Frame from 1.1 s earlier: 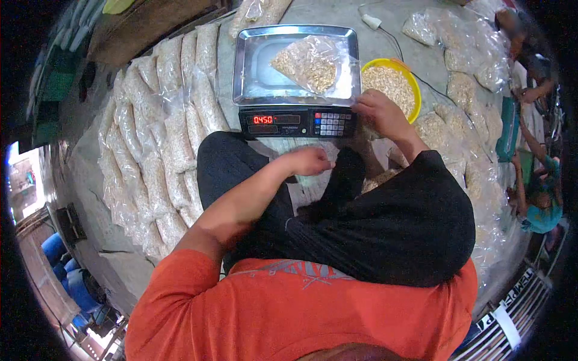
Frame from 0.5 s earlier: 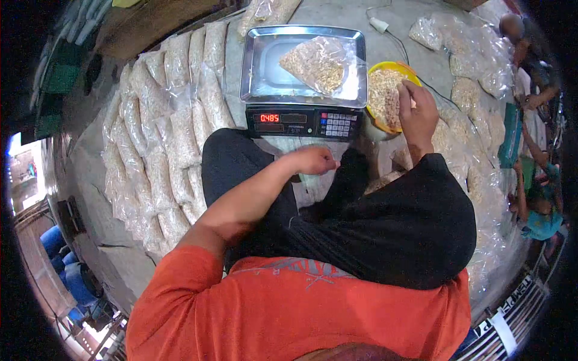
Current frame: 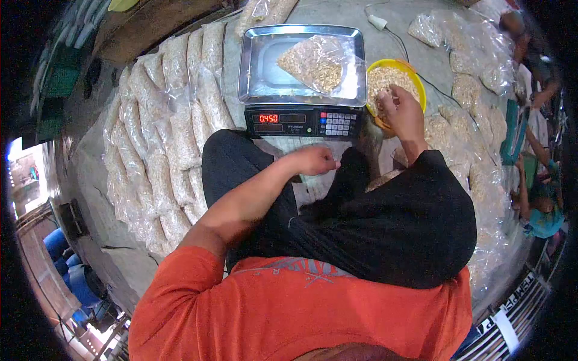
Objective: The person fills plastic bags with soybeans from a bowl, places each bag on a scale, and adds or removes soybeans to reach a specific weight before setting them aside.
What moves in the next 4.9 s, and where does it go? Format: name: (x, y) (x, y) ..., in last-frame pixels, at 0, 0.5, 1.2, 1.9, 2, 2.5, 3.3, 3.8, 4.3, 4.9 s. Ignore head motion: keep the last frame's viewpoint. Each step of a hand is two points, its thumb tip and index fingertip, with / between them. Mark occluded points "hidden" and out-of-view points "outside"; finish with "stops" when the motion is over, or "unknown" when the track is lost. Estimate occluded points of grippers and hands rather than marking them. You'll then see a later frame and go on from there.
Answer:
clear plastic bag of soybeans: (314, 64) (326, 63) (469, 187) (506, 196) (498, 192) hidden hidden hidden hidden hidden
clear plastic bag of soybeans: (426, 31) (426, 31) (426, 31) (426, 31) (426, 31) (426, 31) (443, 82) (374, 148) (376, 139) (323, 49)
left hand: (336, 165)/(327, 164) (312, 84)/(313, 72) (426, 197)/(438, 192) (388, 205)/(395, 189) (385, 202)/(392, 186) (361, 182)/(366, 174) (444, 100)/(452, 79) (382, 129)/(400, 128) (373, 138)/(393, 125) (299, 41)/(307, 38)
right hand: (384, 93)/(393, 84) (354, 64)/(357, 58) (496, 176)/(493, 175) (518, 205)/(518, 207) (505, 207)/(503, 210) (457, 56)/(463, 61) (478, 54)/(479, 61) (425, 134)/(422, 143) (447, 124)/(437, 135) (383, 39)/(388, 51)

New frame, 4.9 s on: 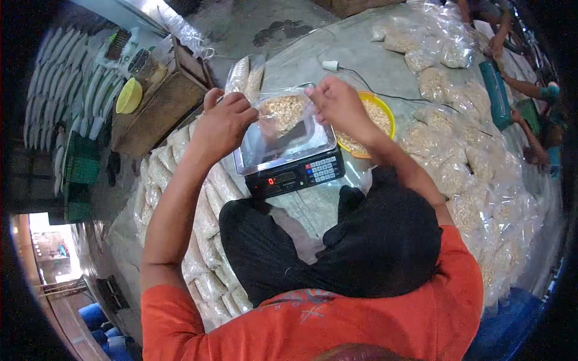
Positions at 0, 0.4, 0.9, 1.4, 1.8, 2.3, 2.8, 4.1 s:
left hand: (248, 121)/(253, 117) (276, 144)/(279, 137) (312, 181)/(319, 163) (329, 221)/(322, 218) (328, 216)/(320, 216) (329, 209)/(323, 206) (323, 213)/(320, 211) (333, 209)/(324, 212)
right hand: (307, 90)/(319, 96) (308, 114)/(319, 108) (328, 107)/(331, 101) (363, 124)/(360, 112) (349, 130)/(353, 116) (341, 127)/(347, 113) (290, 126)/(288, 124) (357, 111)/(358, 103)

